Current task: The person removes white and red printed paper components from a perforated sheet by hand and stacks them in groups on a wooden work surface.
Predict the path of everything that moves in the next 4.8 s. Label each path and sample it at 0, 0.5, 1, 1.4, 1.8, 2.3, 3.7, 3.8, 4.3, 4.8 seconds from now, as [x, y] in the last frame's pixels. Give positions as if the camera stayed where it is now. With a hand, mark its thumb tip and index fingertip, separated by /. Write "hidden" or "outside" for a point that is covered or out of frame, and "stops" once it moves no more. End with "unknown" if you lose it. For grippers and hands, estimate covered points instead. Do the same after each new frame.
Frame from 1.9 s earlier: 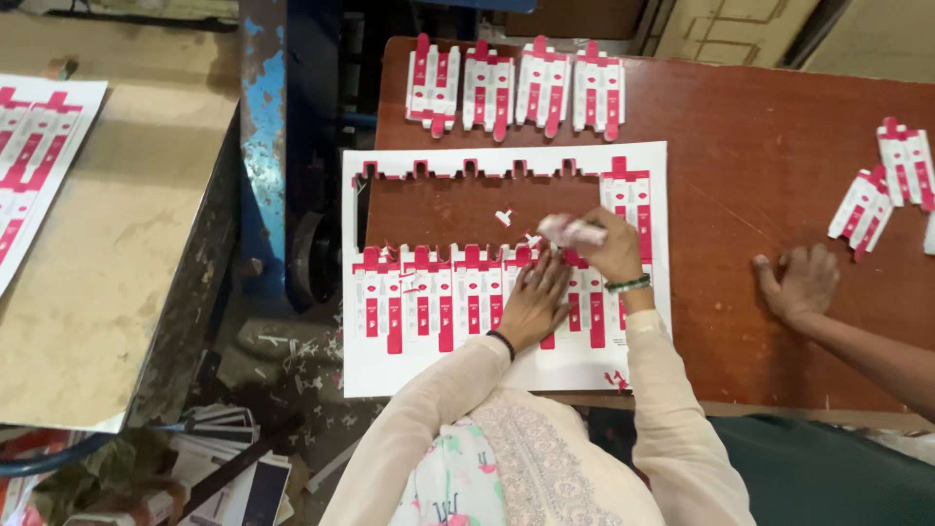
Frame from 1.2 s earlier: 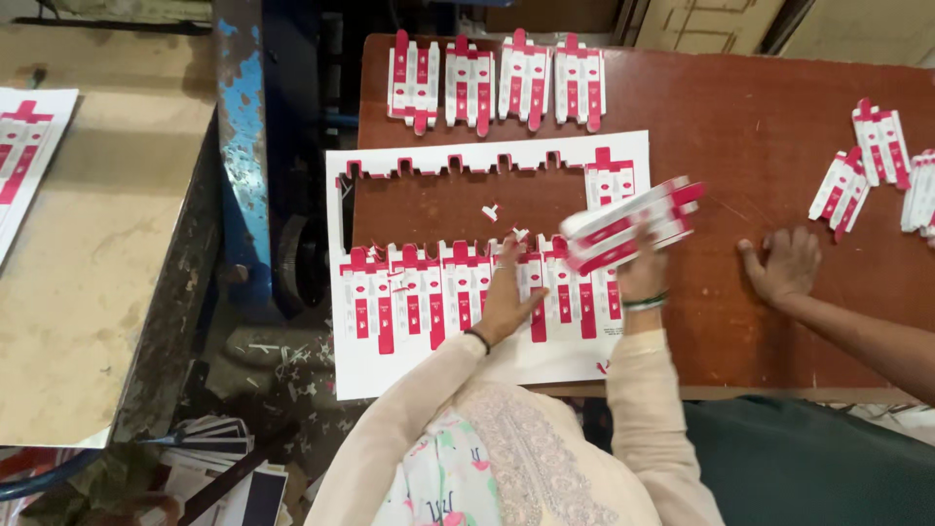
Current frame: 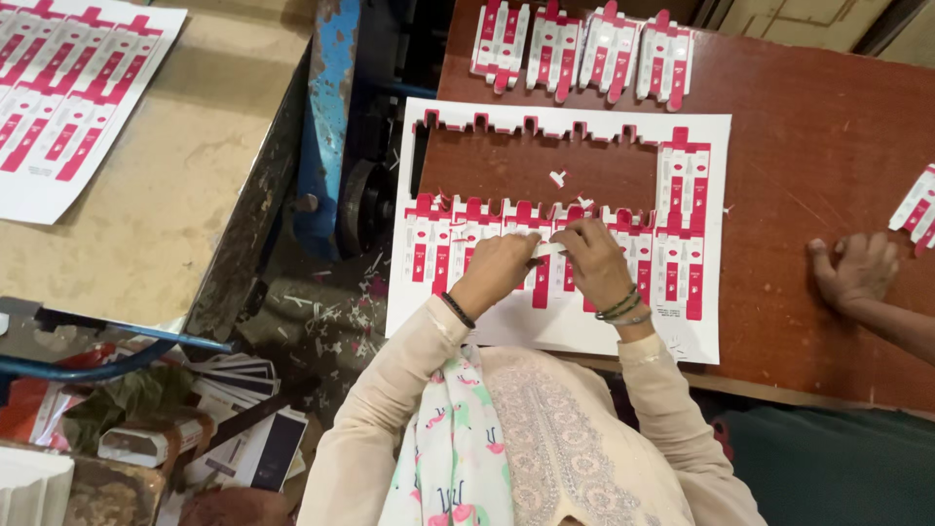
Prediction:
stack of red and white carton blanks: [545, 250] [517, 231] [507, 239] [531, 258] [555, 260] [551, 238] [747, 60] stops
stack of red and white carton blanks: [682, 184] [682, 184] [682, 184] [682, 184] [682, 184] [682, 184] [682, 184] [682, 184] [709, 181] [706, 195]
left hand: [540, 269]/[535, 231] [509, 227]/[522, 214] [500, 250]/[521, 246] [505, 255]/[536, 262] [527, 259]/[555, 267] [535, 261]/[548, 261] [709, 185]/[674, 175] [719, 183]/[676, 178] [734, 174]/[721, 179] [725, 188]/[705, 189]
right hand: [566, 253]/[558, 238] [579, 288]/[560, 287] [575, 291]/[559, 293] [601, 302]/[576, 312] [615, 319]/[591, 328] [613, 289]/[590, 287] [725, 116]/[738, 104] [723, 125]/[734, 118] [717, 130]/[758, 110] [671, 161]/[667, 132]

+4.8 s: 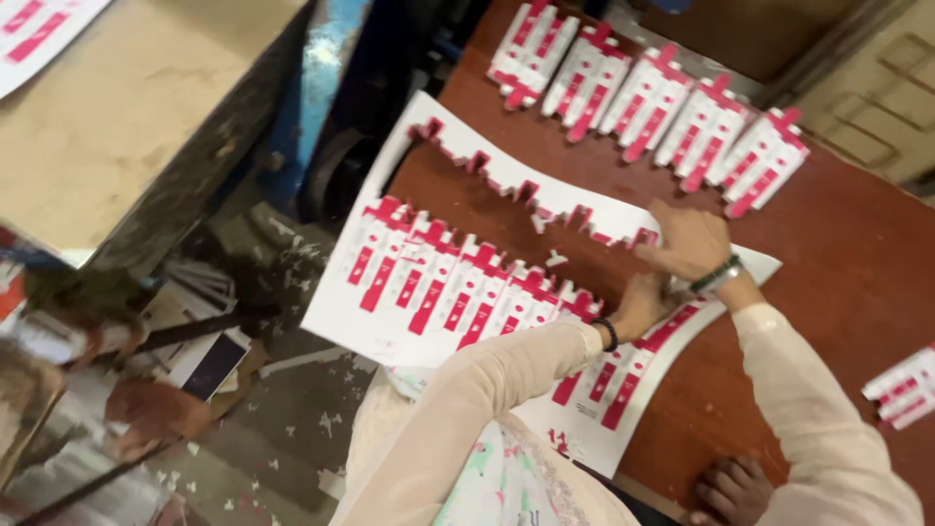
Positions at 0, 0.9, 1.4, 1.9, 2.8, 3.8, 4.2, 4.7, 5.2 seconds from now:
stack of red and white carton blanks: [675, 289] [684, 327] [670, 309] [654, 363] [682, 365] [560, 322] [397, 299] [351, 274] [317, 223]
white perforated printed sheet: [519, 278] [519, 267] [529, 263] [520, 265] [511, 254] stops
left hand: [691, 296]/[673, 286] [664, 338]/[687, 316] [654, 314]/[664, 292] [654, 378]/[672, 364] [666, 367]/[683, 371] [541, 315]/[537, 296] [354, 302]/[355, 282] [299, 271]/[305, 260] [249, 224]/[259, 209]
right hand: [641, 251]/[653, 218] [641, 338]/[692, 322] [633, 326]/[690, 328] [647, 322]/[685, 331] [776, 513]/[751, 453] [680, 338]/[703, 321] [571, 91]/[595, 41] outside [465, 94]/[454, 93]

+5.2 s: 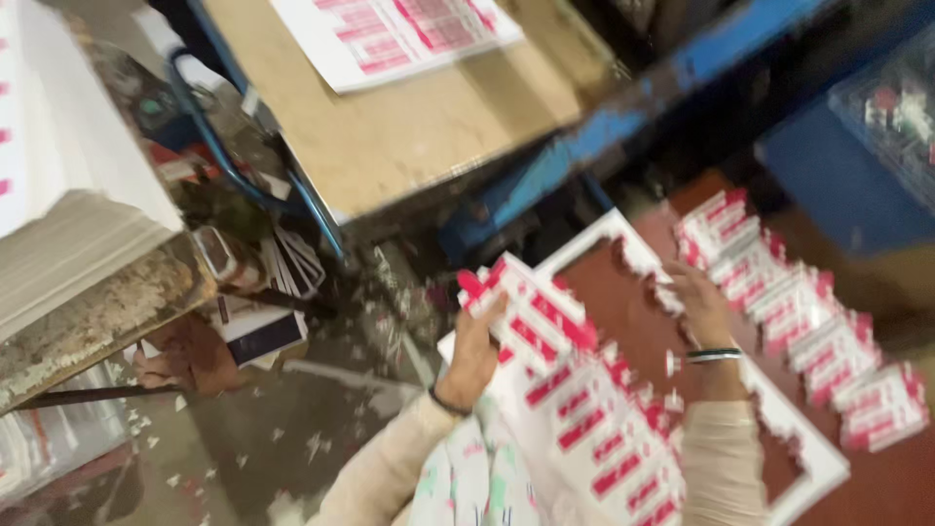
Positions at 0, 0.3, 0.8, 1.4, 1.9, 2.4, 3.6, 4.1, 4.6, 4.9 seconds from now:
stack of red and white carton blanks: [527, 311] [533, 325] [541, 360] [585, 374] [592, 400] [615, 432] [612, 435] [675, 499] [691, 499] [697, 482]
left hand: [503, 295]/[511, 286] [501, 313]/[519, 297] [526, 326]/[536, 308] [564, 333]/[577, 337] [567, 345]/[584, 350] [593, 428]/[606, 417] [582, 406]/[590, 388] [614, 436]/[627, 422] [622, 438]/[641, 424] [641, 439]/[643, 404]
right hand: [691, 268]/[667, 258] [570, 389]/[591, 359] [576, 452]/[563, 441] outside [604, 492]/[595, 487] [598, 470]/[656, 450] [640, 467]/[650, 446] outside/[727, 525] outside/[718, 524] [719, 518]/[720, 495]

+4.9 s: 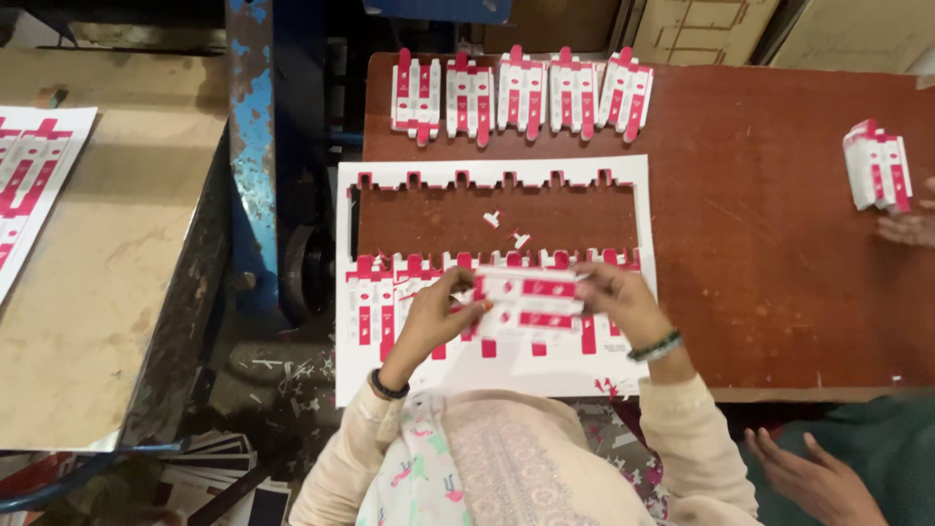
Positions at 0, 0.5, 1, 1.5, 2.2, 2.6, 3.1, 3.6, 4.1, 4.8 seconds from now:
stack of red and white carton blanks: [529, 302] [706, 39] [509, 155] stops
left hand: [488, 309]/[471, 282] [427, 294]/[410, 282] [408, 283]/[389, 275] [405, 290]/[384, 283] [397, 294]/[370, 282] [404, 294]/[386, 285] [407, 301]/[391, 293] [409, 302]/[393, 294] [408, 305]/[393, 296] [371, 274]/[328, 274]
right hand: [582, 292]/[572, 275] [707, 119]/[705, 107] [655, 107]/[658, 98] [438, 161]/[428, 140] [409, 227]/[402, 175] [420, 257]/[411, 239] [421, 256]/[424, 244] [420, 255]/[422, 242] stops

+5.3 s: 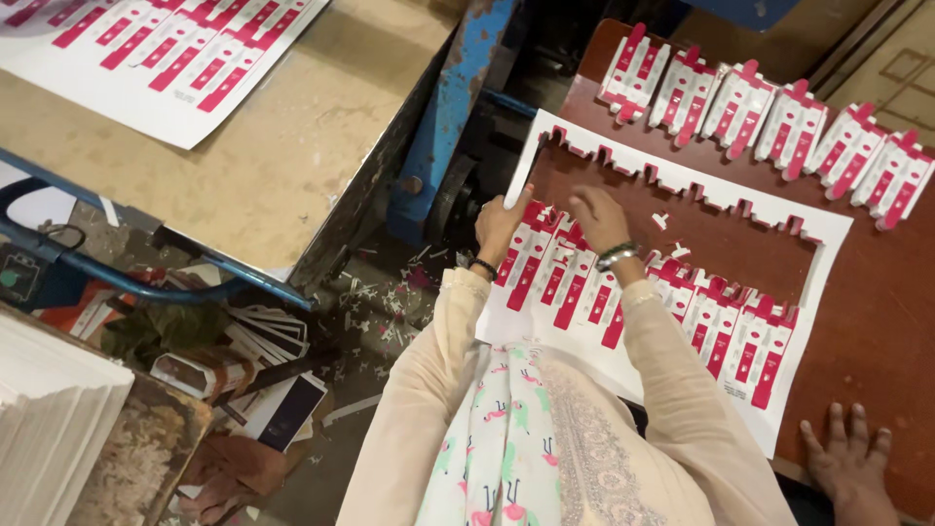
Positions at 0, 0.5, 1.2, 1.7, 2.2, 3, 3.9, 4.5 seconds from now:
stack of red and white carton blanks: [524, 256] [521, 258] [518, 252] [525, 299] [559, 282] [561, 280] [565, 315] [512, 317]
left hand: [532, 189]/[514, 210] [539, 182]/[529, 198] [534, 186]/[531, 203] [506, 185]/[507, 207] [480, 239]/[484, 254] [562, 284]/[569, 276] [550, 313]/[546, 288] [495, 340]/[498, 305]
right hand: [575, 201]/[575, 192] [516, 234]/[528, 216] [759, 391]/[764, 362] [800, 440]/[797, 419] [789, 441]/[789, 417] [819, 473]/[799, 429] [617, 307]/[618, 297] [556, 297]/[548, 301]

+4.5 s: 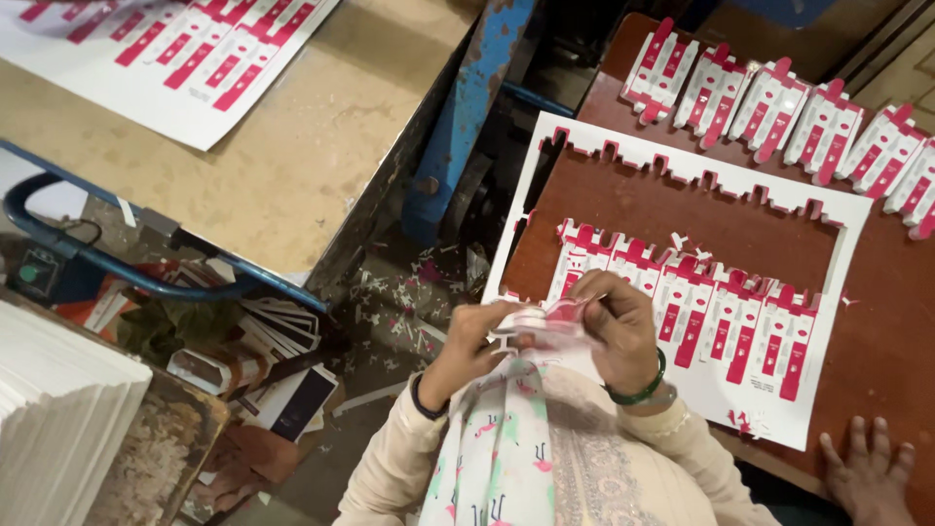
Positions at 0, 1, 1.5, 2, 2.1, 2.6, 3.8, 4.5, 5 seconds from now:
stack of red and white carton blanks: [541, 324] [579, 240] [675, 82] [636, 111] [592, 160] [600, 181] [689, 58] stops
stack of red and white carton blanks: [581, 257] [581, 257] [581, 257] [581, 257] [581, 257] [581, 257] [600, 263] [599, 281] [567, 318]
left hand: [521, 347]/[524, 312] [566, 268]/[547, 229] [503, 292]/[505, 262] [545, 228]/[530, 200] [568, 206]/[551, 180] [580, 191]/[570, 153] [602, 262]/[589, 257] [591, 302]/[607, 286] [648, 312]/[626, 333]
right hand: [589, 307]/[579, 310] [597, 242]/[598, 215] [689, 87]/[699, 71] [647, 127]/[643, 116] [616, 161]/[607, 148] [632, 189]/[617, 166] [609, 216]/[615, 228] [598, 326]/[602, 305] [588, 339]/[591, 327]

